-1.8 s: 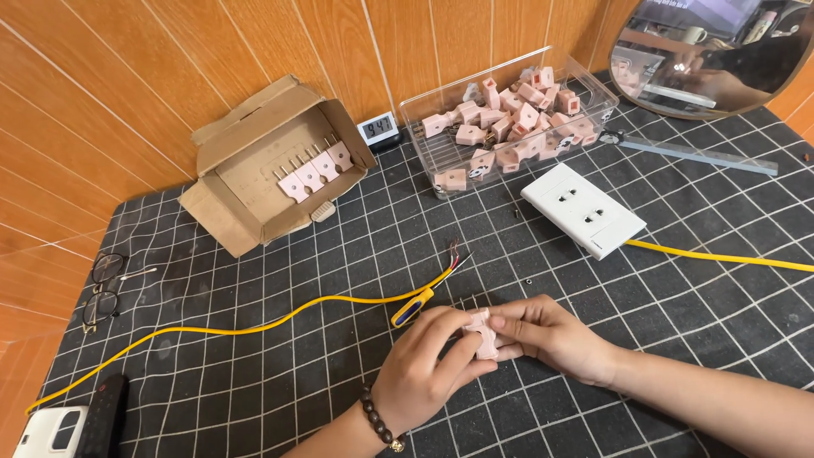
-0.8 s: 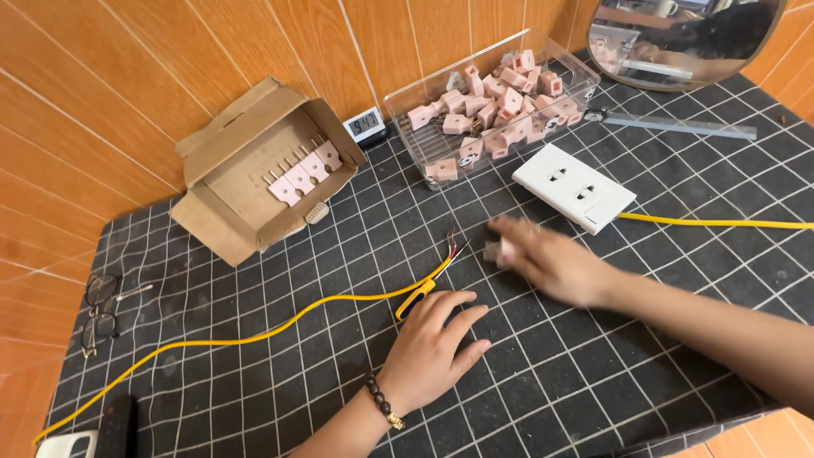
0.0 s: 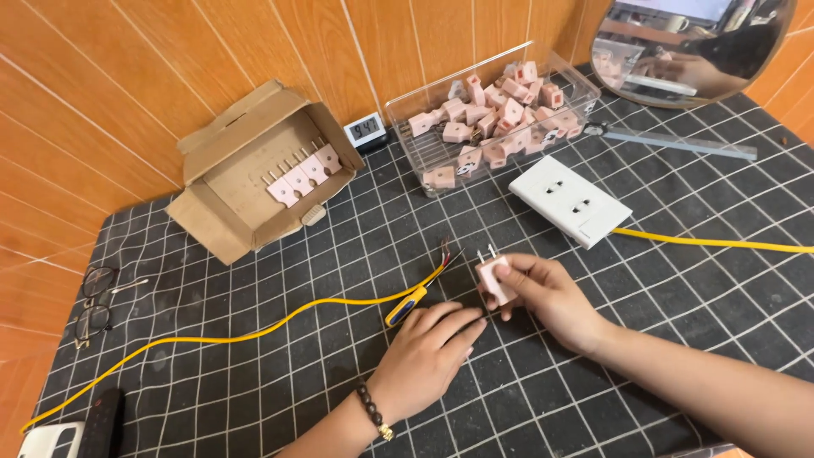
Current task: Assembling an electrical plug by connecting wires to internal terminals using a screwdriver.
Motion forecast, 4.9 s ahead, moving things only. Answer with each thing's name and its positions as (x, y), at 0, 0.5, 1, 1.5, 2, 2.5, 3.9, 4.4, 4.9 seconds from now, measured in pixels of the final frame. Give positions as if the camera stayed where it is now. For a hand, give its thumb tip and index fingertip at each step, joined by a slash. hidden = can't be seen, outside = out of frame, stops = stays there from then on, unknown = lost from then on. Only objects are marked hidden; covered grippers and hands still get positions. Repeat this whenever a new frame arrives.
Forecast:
pink two-pin plug: (496, 280) (491, 293) (472, 297) (465, 319) (446, 312) (458, 326) (475, 344) (465, 332) (489, 278)
left hand: (468, 346)/(484, 325) (462, 344)/(483, 341) (464, 335)/(460, 327) (457, 330)/(456, 321) (443, 317)/(417, 269) (456, 332)/(441, 285) (472, 352)/(462, 299) (466, 343)/(455, 293) (415, 309)/(425, 282)
right hand: (497, 270)/(478, 284) (488, 288)/(470, 290) (481, 315)/(464, 294) (471, 341)/(460, 323) (501, 332)/(487, 296) (529, 316)/(509, 308) (477, 337)/(468, 345) (473, 357)/(459, 337) (494, 296)/(486, 282)

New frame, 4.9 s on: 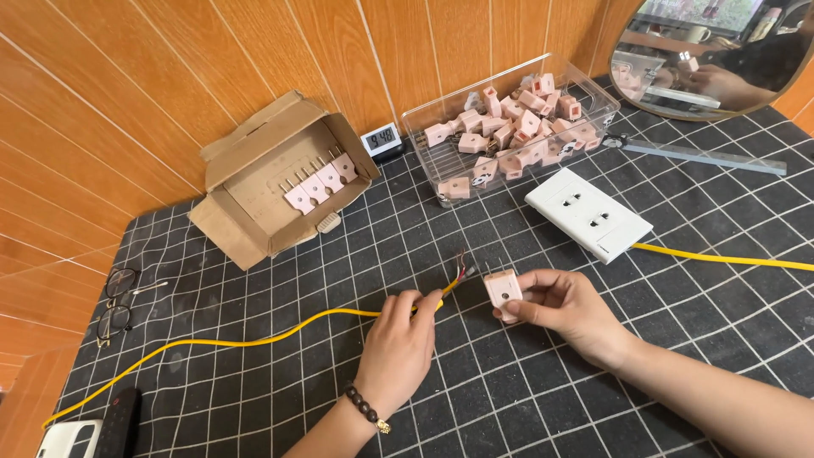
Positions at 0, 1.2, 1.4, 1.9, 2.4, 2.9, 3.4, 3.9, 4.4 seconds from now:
pink two-pin plug: (504, 291) (516, 271) stops
yellow and blue screwdriver: (430, 307) (440, 335) (441, 328) (442, 322) (443, 324) (450, 323) (444, 318) (444, 327) (439, 323)
left hand: (428, 320)/(439, 293) (446, 334)/(447, 317) (453, 335)/(448, 315) (440, 333)/(438, 303) (452, 336)/(452, 316) (453, 334)/(454, 324) (438, 329)/(438, 307) (445, 335)/(453, 332) (444, 347)/(438, 302)
right hand: (509, 310)/(501, 295) (517, 293)/(519, 277) (512, 297)/(516, 281) (513, 298)/(518, 282) (512, 298)/(517, 284) (511, 299)/(514, 286) (511, 299)/(514, 287) (510, 299)/(515, 290) (514, 298)/(517, 284)

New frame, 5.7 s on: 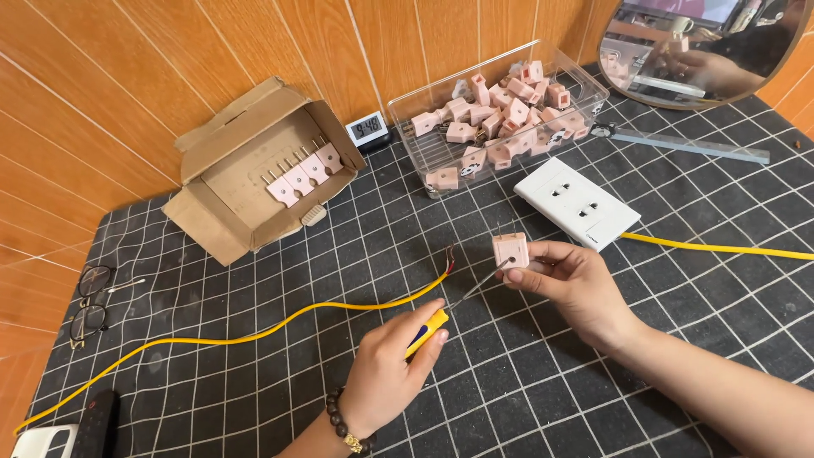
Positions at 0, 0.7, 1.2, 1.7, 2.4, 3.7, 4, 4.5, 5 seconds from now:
pink two-pin plug: (511, 252) (513, 256) (511, 265) (505, 279) (499, 282) hidden hidden hidden (265, 202)
yellow and blue screwdriver: (431, 326) (446, 339) (444, 323) (424, 330) (447, 329) (419, 334) stops
left hand: (443, 337)/(442, 301) (440, 322)/(476, 356) (450, 334)/(444, 315) (441, 331)/(456, 340) (445, 334)/(460, 358) (275, 204)/(258, 193) (277, 204)/(241, 182) (291, 197)/(299, 195) (485, 136)/(427, 166)
right hand: (511, 279)/(505, 256) (511, 282)/(516, 261) (507, 285)/(515, 276) (504, 305)/(516, 285) (498, 307)/(506, 286) (486, 354)/(471, 344) (486, 361)/(475, 357) (485, 368)/(473, 363) (488, 374)/(478, 371)

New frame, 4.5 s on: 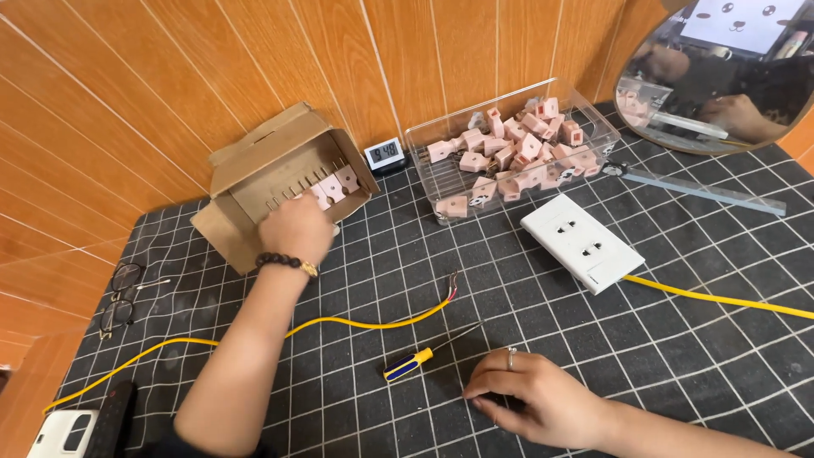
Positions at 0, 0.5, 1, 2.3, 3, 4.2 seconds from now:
pink two-pin plug: (453, 206) (453, 206) (458, 209) (488, 304) (504, 308) (509, 301)
yellow and blue screwdriver: (417, 360) (417, 360) (417, 360) hidden (428, 357) (426, 339)
left hand: (309, 219)/(316, 216) (494, 177)/(437, 201) (498, 172)/(459, 226) (509, 343)/(487, 323) (416, 390)/(432, 338) (425, 350)/(431, 328)
right hand: (474, 406)/(463, 399) (477, 412)/(468, 408) (479, 411)/(468, 405) (508, 314)/(476, 310) (517, 307)/(500, 267) (521, 299)/(492, 281)

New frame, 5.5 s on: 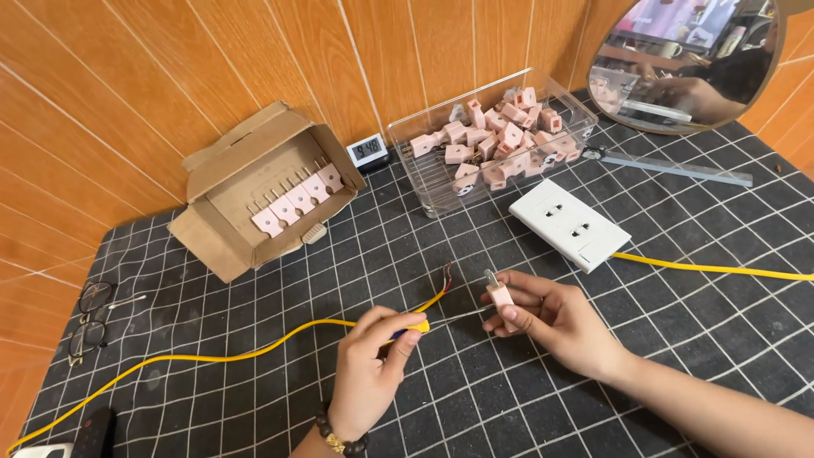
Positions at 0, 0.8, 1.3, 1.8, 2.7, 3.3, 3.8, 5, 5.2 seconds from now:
pink two-pin plug: (502, 303) (506, 289) (503, 289) (503, 288) (508, 284) (506, 288) (506, 289) (503, 287) (498, 294)
yellow and blue screwdriver: (416, 328) (425, 335) (422, 331) (430, 338) (432, 332) (425, 327) (424, 328) (420, 327) (419, 335)
left hand: (414, 331)/(425, 317) (422, 336)/(433, 325) (421, 343)/(426, 319) (427, 351)/(434, 328) (424, 345)/(440, 322) (416, 338)/(431, 319) (418, 337)/(429, 315) (421, 335)/(428, 311) (404, 328)/(427, 328)
right hand: (505, 313)/(489, 276) (507, 303)/(492, 270) (519, 280)/(480, 274) (517, 284)/(482, 271) (511, 290)/(494, 266) (510, 298)/(493, 268) (510, 296)/(493, 268) (506, 295)/(492, 268) (502, 304)/(486, 273)

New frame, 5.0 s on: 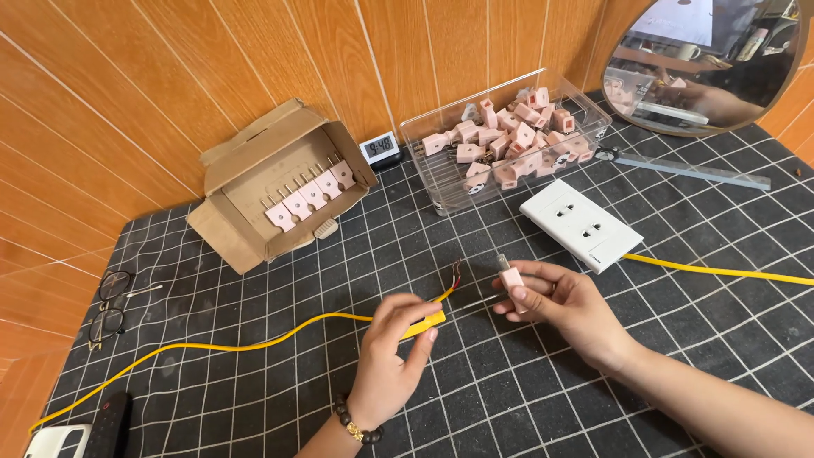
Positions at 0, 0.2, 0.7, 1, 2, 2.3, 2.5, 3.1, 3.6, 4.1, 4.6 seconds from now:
left hand: (431, 330)/(439, 306) (414, 322)/(436, 323) (435, 332)/(440, 314) (433, 334)/(440, 317) (434, 346)/(452, 324) (419, 328)/(439, 322) (430, 330)/(442, 316) (413, 324)/(434, 326) (430, 332)/(439, 325) (437, 333)/(438, 309) (430, 328)/(437, 313)

